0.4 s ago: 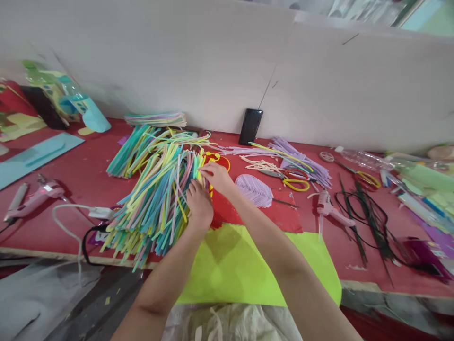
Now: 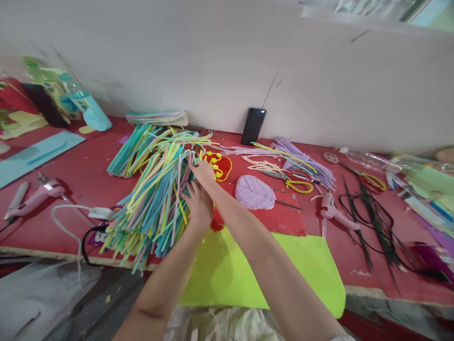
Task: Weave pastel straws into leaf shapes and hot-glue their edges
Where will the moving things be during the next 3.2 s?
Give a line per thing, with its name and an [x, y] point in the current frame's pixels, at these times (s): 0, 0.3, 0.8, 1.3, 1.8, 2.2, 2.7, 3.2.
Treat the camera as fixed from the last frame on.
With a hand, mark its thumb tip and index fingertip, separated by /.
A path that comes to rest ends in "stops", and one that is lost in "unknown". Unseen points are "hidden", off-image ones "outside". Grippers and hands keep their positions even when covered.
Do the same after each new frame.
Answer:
pale pink pipe cleaner straw: hidden [195, 163] [240, 148] [287, 184] [279, 185] stops
left hand: [204, 193]/[200, 181] [204, 192]/[196, 181] [204, 191]/[195, 180] [224, 189]/[223, 179] [228, 191]/[227, 182] [207, 186]/[205, 183] [191, 189]/[194, 183] [194, 188]/[196, 182]
right hand: [191, 165]/[191, 170] [196, 163]/[194, 166] [257, 141]/[255, 145] [312, 188]/[309, 192] [307, 191]/[304, 196] stops

